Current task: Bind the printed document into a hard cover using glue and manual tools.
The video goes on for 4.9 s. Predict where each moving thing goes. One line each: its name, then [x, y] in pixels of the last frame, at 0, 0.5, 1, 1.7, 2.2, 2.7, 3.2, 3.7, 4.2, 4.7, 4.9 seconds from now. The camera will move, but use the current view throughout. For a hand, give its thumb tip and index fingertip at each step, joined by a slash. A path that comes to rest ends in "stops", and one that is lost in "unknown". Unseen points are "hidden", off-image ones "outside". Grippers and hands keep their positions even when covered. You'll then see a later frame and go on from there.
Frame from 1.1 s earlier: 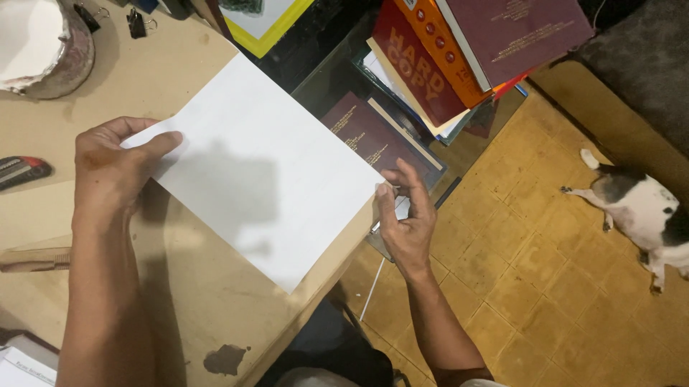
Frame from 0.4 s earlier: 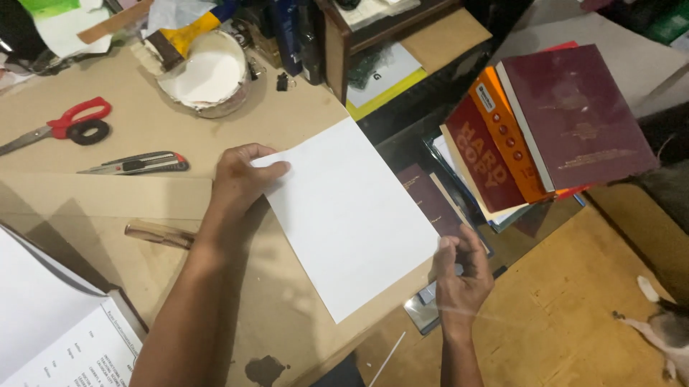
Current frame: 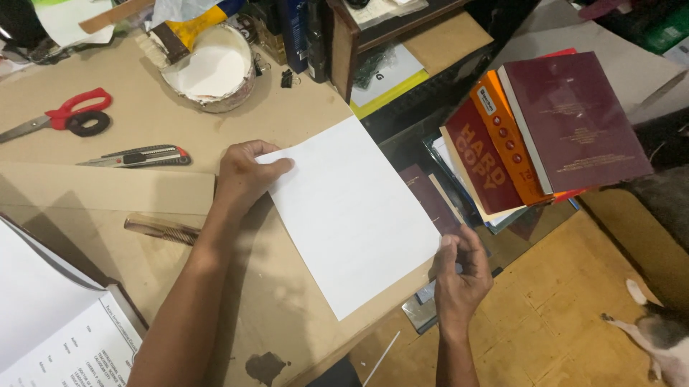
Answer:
white paper sheet: [349, 213] [348, 210] [349, 208] [350, 211] [347, 213] [347, 209] [346, 214] [348, 218] [348, 224] [340, 225] [337, 229]
left hand: [288, 164]/[285, 164] [291, 164]/[284, 162] [294, 164]/[283, 162] [290, 163]/[281, 155] [327, 170]/[335, 154] [368, 169]/[347, 129] [342, 183]/[338, 151] [343, 172]/[330, 164] [375, 259]/[338, 186] [371, 252]/[336, 177] [362, 250]/[335, 176]
right hand: [447, 240]/[460, 228] [443, 246]/[460, 230] [441, 248]/[464, 231] [439, 246]/[460, 225] [438, 243]/[456, 222] [438, 245]/[454, 220] [441, 243]/[449, 222] [443, 245]/[449, 226] [454, 248]/[459, 228] [343, 186]/[338, 173] [294, 118]/[286, 92]

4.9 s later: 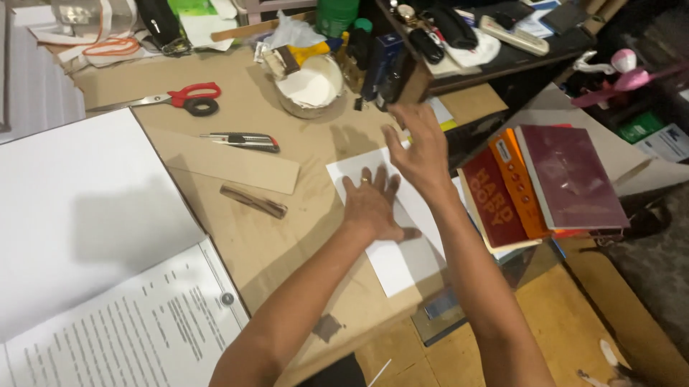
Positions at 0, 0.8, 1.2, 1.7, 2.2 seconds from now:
left hand: [417, 237]/[395, 180] [394, 232]/[390, 179] [403, 228]/[393, 174] [408, 227]/[393, 175] [414, 228]/[395, 177]
right hand: [385, 127]/[388, 107] [307, 122]/[314, 88] [344, 113]/[326, 93] [353, 118]/[329, 105] [375, 139]/[361, 122]

